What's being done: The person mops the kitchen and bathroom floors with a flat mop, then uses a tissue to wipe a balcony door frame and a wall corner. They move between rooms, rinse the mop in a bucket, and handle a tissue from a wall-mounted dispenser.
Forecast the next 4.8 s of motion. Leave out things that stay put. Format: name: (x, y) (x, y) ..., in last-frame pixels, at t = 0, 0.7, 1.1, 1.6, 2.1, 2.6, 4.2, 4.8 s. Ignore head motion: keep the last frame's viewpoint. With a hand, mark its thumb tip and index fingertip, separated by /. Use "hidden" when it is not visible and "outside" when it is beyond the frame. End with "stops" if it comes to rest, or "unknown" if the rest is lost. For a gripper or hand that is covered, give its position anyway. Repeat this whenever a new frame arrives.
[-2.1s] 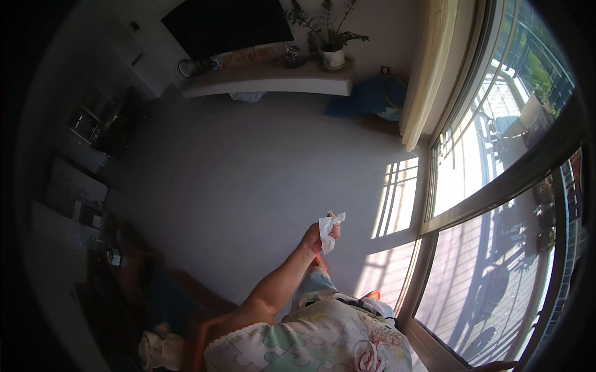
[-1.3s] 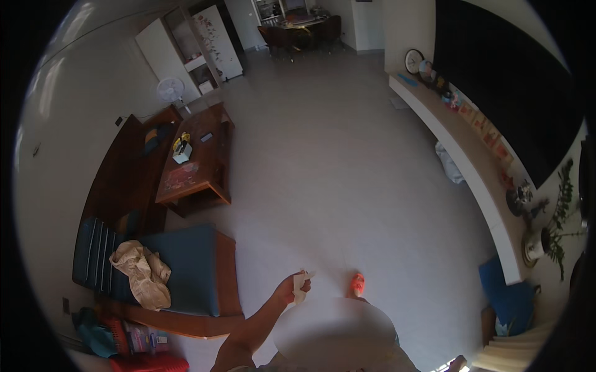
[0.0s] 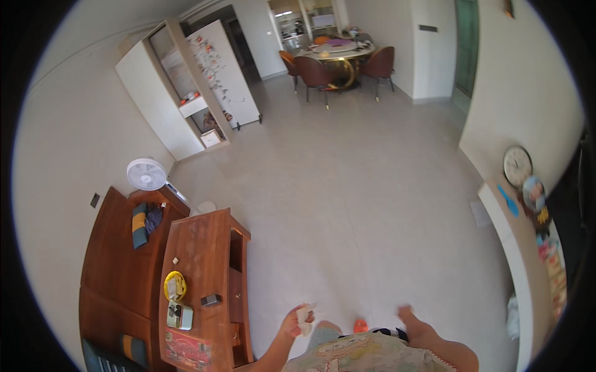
white crumpled tissue: (304, 319) (278, 153) (267, 121) (261, 90) (259, 80) (262, 67) (285, 47) (298, 42)
left hand: (302, 307)/(306, 310) (280, 147)/(280, 150) (268, 118)/(269, 119) (263, 88)/(263, 89) (259, 79)/(259, 79) (262, 66)/(262, 66) (285, 47)/(286, 47) (299, 41)/(299, 41)
right hand: (395, 308)/(396, 309) (389, 229)/(392, 230) (318, 128)/(320, 130) (321, 125)/(325, 127) (287, 83)/(288, 84) (294, 87)/(295, 87) (298, 56)/(299, 56) (309, 54)/(310, 55)

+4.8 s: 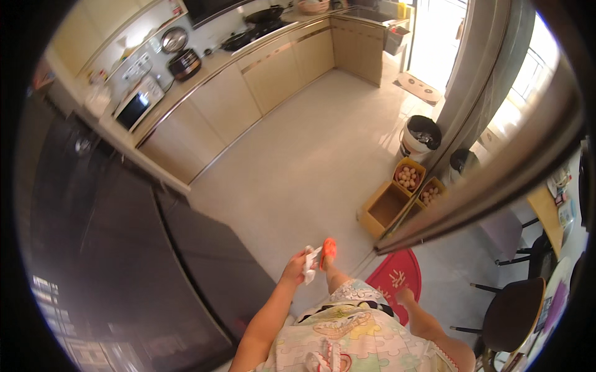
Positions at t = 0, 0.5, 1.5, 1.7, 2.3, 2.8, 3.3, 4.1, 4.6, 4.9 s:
white crumpled tissue: (310, 263) (268, 156) (397, 40) (411, 35) (437, 34) (438, 34) (432, 40) (424, 68) (421, 80) (418, 72)
left hand: (308, 250)/(312, 253) (265, 149)/(266, 149) (398, 37)/(398, 38) (412, 37)/(412, 37) (435, 34)/(436, 34) (436, 35)/(437, 35) (430, 40)/(431, 41) (423, 66)/(424, 68) (413, 74)/(415, 75) (414, 70)/(414, 71)
right hand: (395, 294)/(399, 294) (341, 146)/(342, 147) (401, 43)/(402, 44) (412, 33)/(415, 35) (440, 33)/(440, 34) (440, 34)/(440, 33) (435, 40)/(434, 39) (426, 68)/(425, 68) (424, 81)/(423, 80) (420, 73)/(420, 73)

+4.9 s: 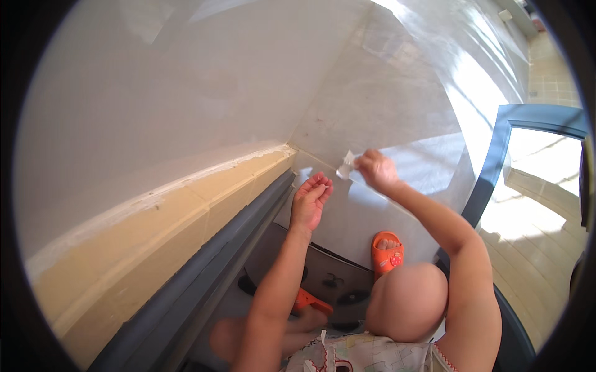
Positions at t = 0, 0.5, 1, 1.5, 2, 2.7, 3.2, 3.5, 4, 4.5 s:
white crumpled tissue: (346, 166) (324, 126) (332, 111) (390, 39) (323, 87) (291, 140) (308, 139) (316, 136) (348, 104) (365, 152)
left hand: (322, 185)/(321, 175) (318, 238)/(320, 230) (333, 239)/(338, 233) (237, 281)/(243, 279) (245, 283)/(249, 279) (244, 276)/(246, 268) (248, 273)/(251, 269) stops
right hand: (360, 168)/(359, 165) (340, 127)/(336, 121) (344, 120)/(339, 107) (395, 46)/(393, 39) (332, 99)/(327, 89) (301, 147)/(296, 145) (325, 140)/(313, 139) (332, 135)/(316, 135) (363, 111)/(349, 103) (381, 156)/(368, 151)

